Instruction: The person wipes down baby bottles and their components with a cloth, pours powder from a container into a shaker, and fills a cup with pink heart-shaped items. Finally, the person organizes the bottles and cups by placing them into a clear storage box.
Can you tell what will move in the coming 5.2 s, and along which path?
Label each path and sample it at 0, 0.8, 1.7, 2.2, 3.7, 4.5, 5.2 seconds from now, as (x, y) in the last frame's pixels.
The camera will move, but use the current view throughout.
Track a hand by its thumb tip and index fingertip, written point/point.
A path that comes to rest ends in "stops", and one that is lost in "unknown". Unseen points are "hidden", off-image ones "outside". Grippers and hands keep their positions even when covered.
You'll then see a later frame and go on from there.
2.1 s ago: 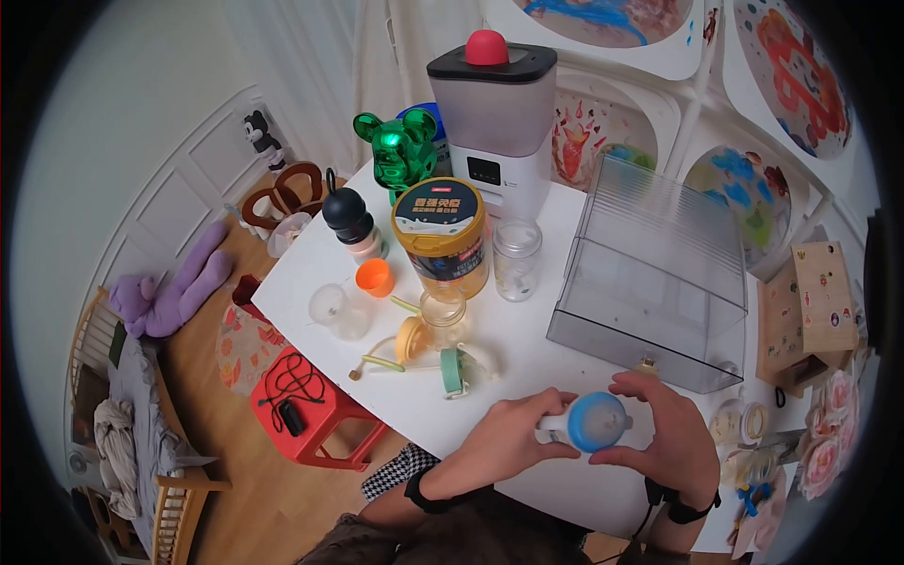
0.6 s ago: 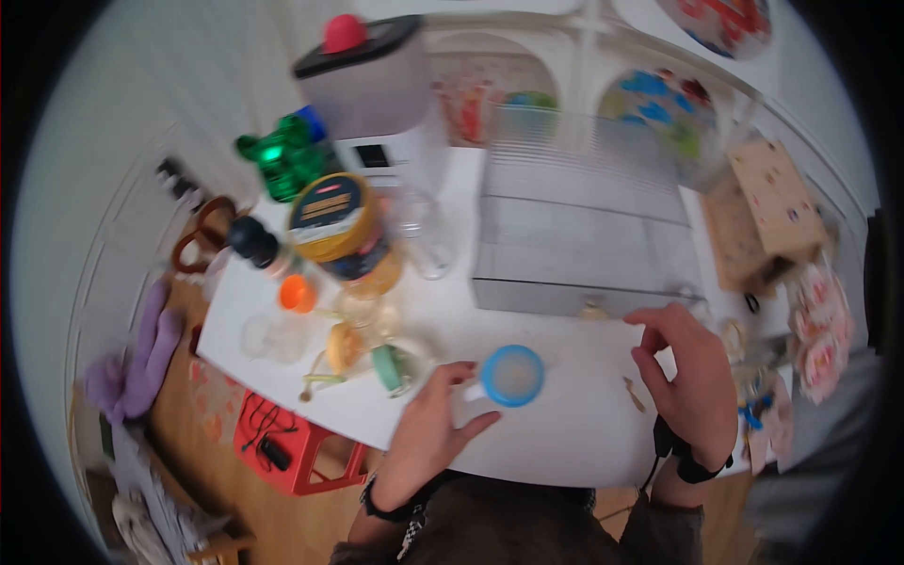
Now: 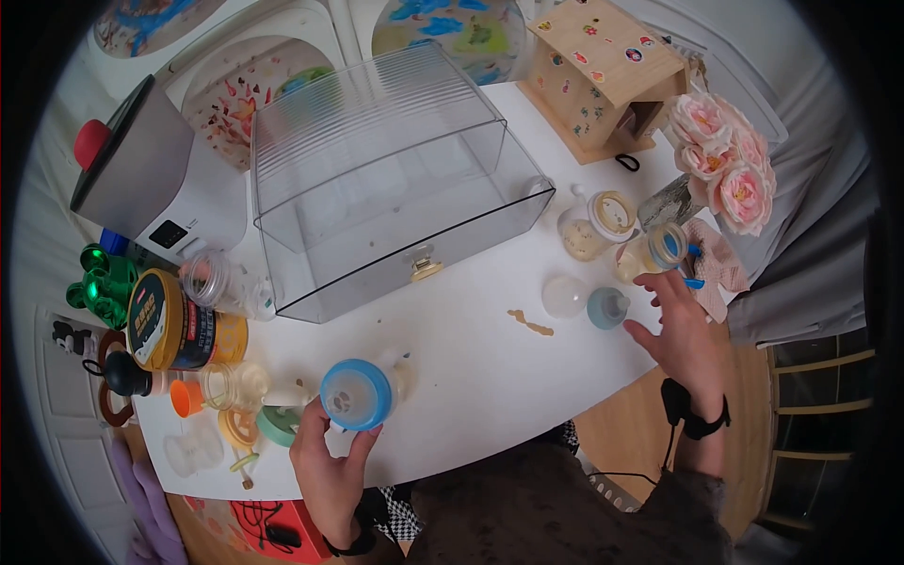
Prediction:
baby bottle with blue collar and white handle: (362, 393) (362, 392) (425, 406) (374, 403) (268, 359) stops
clear dome bottle cap: (564, 295) hidden (442, 417) (360, 383) (233, 352) stops
green and cream straw lid: (284, 415) (284, 415) (284, 415) (284, 415) (285, 421) (308, 440) (424, 427)
left hand: (374, 424)/(339, 404) (393, 427)/(342, 402) (453, 424)/(412, 409) (411, 426)/(353, 425) (310, 450)/(249, 424) (333, 473)/(287, 446) (460, 478)/(397, 421)
right hand: (636, 324)/(645, 283) (569, 329)/(563, 280) (471, 440)/(429, 383) (421, 437)/(390, 339) (303, 381)/(307, 354) (383, 432)/(370, 403) (428, 471)/(382, 380)

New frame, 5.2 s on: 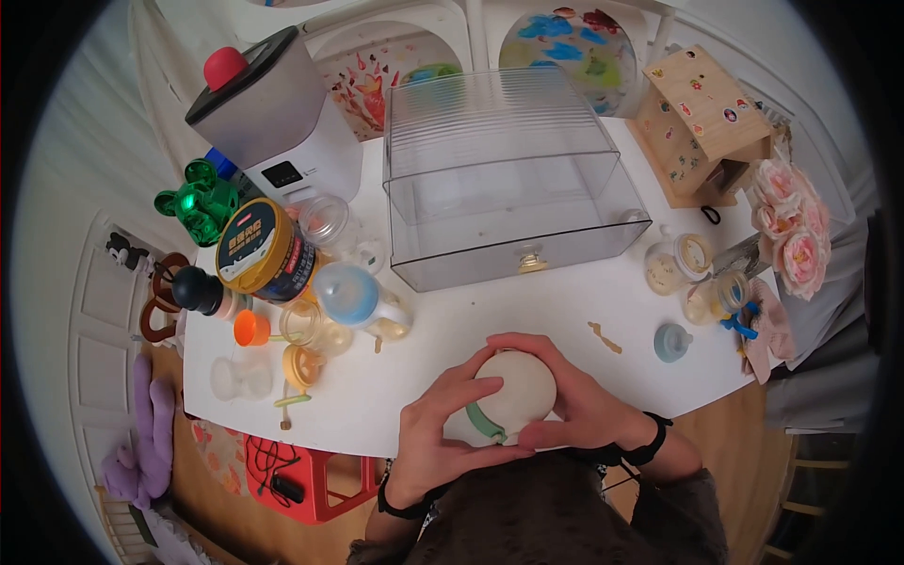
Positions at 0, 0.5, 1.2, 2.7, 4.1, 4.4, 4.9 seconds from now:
green and cream straw lid: (508, 395) (523, 374) (516, 386) (548, 300) (684, 293) (702, 298) (740, 294)
tall clear printed bottle: (339, 233) (339, 233) (339, 233) (339, 233) (315, 206) (212, 186) (436, 421)
left hand: (527, 448)/(496, 378) (527, 428)/(535, 365) (530, 398)/(512, 360) (266, 402)/(230, 390) (307, 235)/(297, 171) (173, 223)/(127, 140) (465, 484)/(388, 328)
right hand: (515, 426)/(495, 338) (533, 362)/(507, 317) (512, 379)/(504, 314) (549, 357)/(538, 249) (650, 350)/(692, 241) (673, 357)/(708, 235) (755, 354)/(737, 214)

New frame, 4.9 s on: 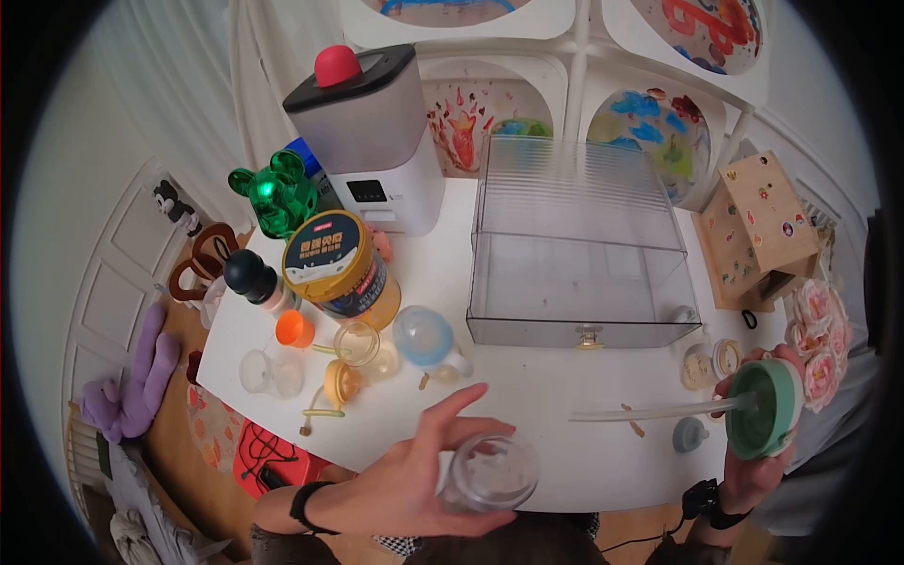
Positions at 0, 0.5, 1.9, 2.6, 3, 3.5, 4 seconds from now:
green and cream straw lid: (763, 408) (655, 432) (617, 446) (617, 435) (598, 465) (579, 464) (506, 475)
tall clear printed bottle: (487, 473) (557, 442) (555, 458) (565, 442) (540, 467) (527, 462) (478, 469)
left hand: (503, 532)/(481, 389) (562, 474)/(576, 395) (544, 494)/(582, 421) (549, 471)/(586, 410) (537, 497)/(577, 431) (521, 487)/(562, 417) (488, 497)/(493, 426)
right hand: (763, 459)/(776, 337) (634, 493)/(656, 378) (616, 494)/(610, 428) (600, 457)/(617, 391) (570, 498)/(580, 456) (553, 501)/(568, 441) (495, 505)/(509, 441)

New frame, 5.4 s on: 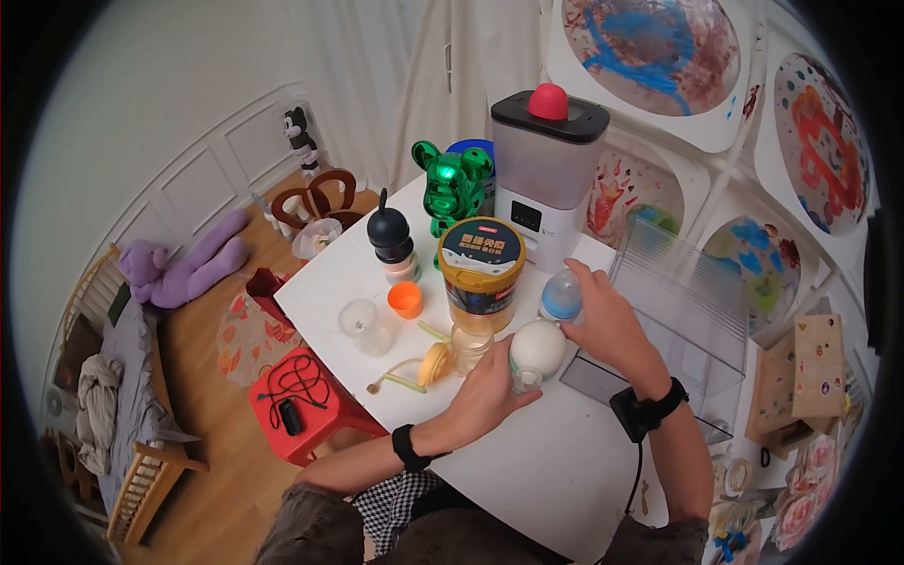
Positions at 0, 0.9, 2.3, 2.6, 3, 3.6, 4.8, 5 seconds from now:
yellow bottle lid with green handles: (434, 363) (434, 363) (439, 374) (439, 416) (555, 473) (652, 466) (696, 491) (661, 485)
amber transparent baby bottle: (472, 343) (472, 343) (472, 343) (472, 343) (472, 343) (486, 347) (609, 480) (604, 488)
left hand: (540, 392)/(517, 334) (373, 344)/(363, 332) (434, 397)/(424, 375) (444, 444)/(428, 426) (538, 504)/(545, 479) (502, 374)/(477, 320) (600, 509)/(627, 449) (591, 520)/(626, 462)
right hand: (560, 326)/(571, 269) (563, 424)/(551, 387) (571, 478)/(566, 452) (504, 489)/(530, 434) (525, 517)/(556, 443) (622, 493)/(665, 438) (668, 529)/(709, 450) (638, 523)/(662, 450)

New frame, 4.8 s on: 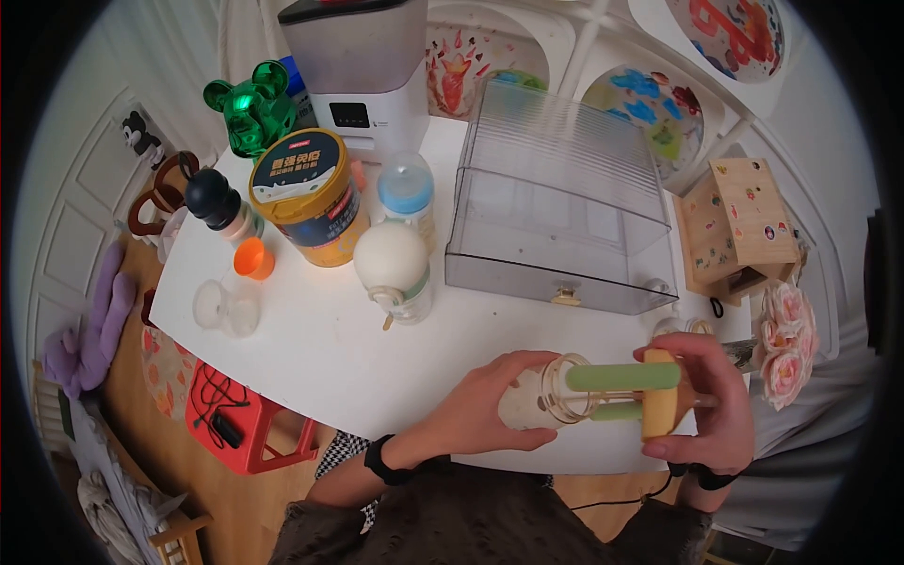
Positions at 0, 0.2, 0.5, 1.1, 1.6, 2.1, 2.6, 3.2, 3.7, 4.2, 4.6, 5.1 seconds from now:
yellow bottle lid with green handles: (664, 395) (612, 393) (584, 398) (580, 398) (574, 437) (582, 390) (591, 372) (580, 372) (576, 367) (583, 379) (535, 402) (464, 411)
amber transparent baby bottle: (544, 394) (541, 406) (520, 417) (514, 411) (506, 439) (515, 394) (522, 383) (510, 380) (515, 370) (515, 392) (472, 418) (416, 410)
left hand: (549, 431)/(553, 351) (542, 449)/(558, 367) (541, 443)/(542, 383) (535, 439)/(533, 368) (535, 426)/(545, 395) (468, 338)/(489, 308) (498, 421)/(504, 329) (484, 412)/(476, 336) (487, 399)/(456, 318) (492, 449)/(475, 343) (479, 457)/(468, 375) (441, 465)/(409, 381)
right hand: (643, 452)/(664, 336) (600, 447)/(598, 350) (584, 440)/(568, 355) (572, 438)/(564, 355) (581, 471)/(557, 428) (552, 435)/(569, 344) (576, 400)/(573, 337) (566, 397)/(567, 331) (566, 383)/(565, 324) (569, 411)/(566, 336) (524, 451)/(525, 367) (464, 448)/(455, 370)

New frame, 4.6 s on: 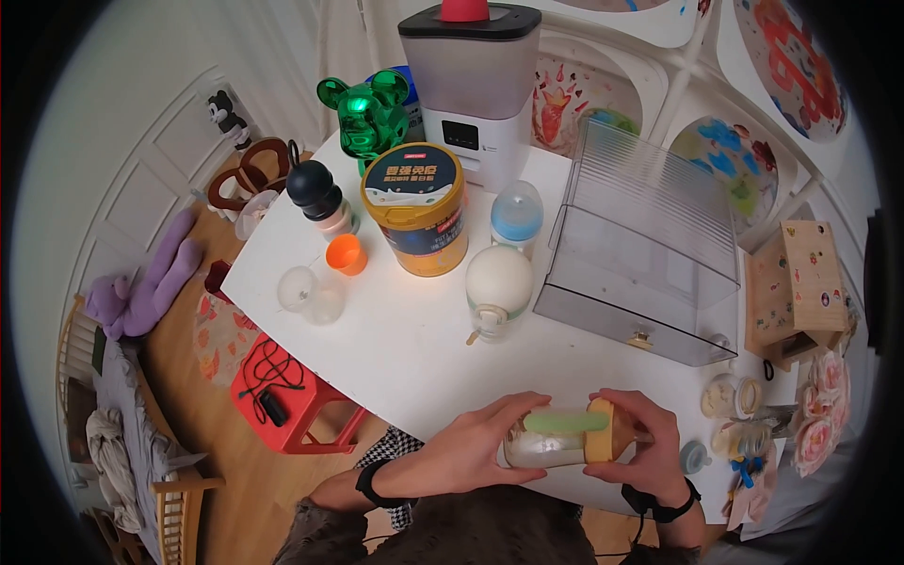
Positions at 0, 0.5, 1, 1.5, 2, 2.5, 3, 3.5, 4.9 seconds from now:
yellow bottle lid with green handles: (605, 431) (547, 428) (395, 346) (436, 291) (446, 294) stops
amber transparent baby bottle: (545, 438) (503, 422) (410, 374) (434, 312) (478, 315) hidden hidden hidden hidden
small frosted bottle: (311, 294) (311, 294) (311, 294) (311, 294) (311, 294) (311, 343) (564, 433) (566, 417) (566, 410)
baby bottle with cream collar and handles: (733, 397) (733, 397) (733, 397) (733, 397) (733, 397) (733, 397) (733, 397) (733, 397) (693, 417)
left hand: (541, 475)/(548, 398) (505, 477)/(497, 395) (403, 381)/(375, 381) (434, 329)/(408, 320) (308, 302)/(270, 265) (316, 345)/(263, 312) (551, 460)/(565, 395) (556, 446)/(568, 381) (556, 440)/(568, 376)
right hand: (581, 476)/(598, 399) (533, 464)/(543, 391) (581, 376)/(574, 351) (576, 401)/(558, 381) (566, 423)/(557, 396) (696, 449)/(717, 426) (677, 464)/(707, 442) (709, 438)/(726, 431) (695, 446)/(715, 397)

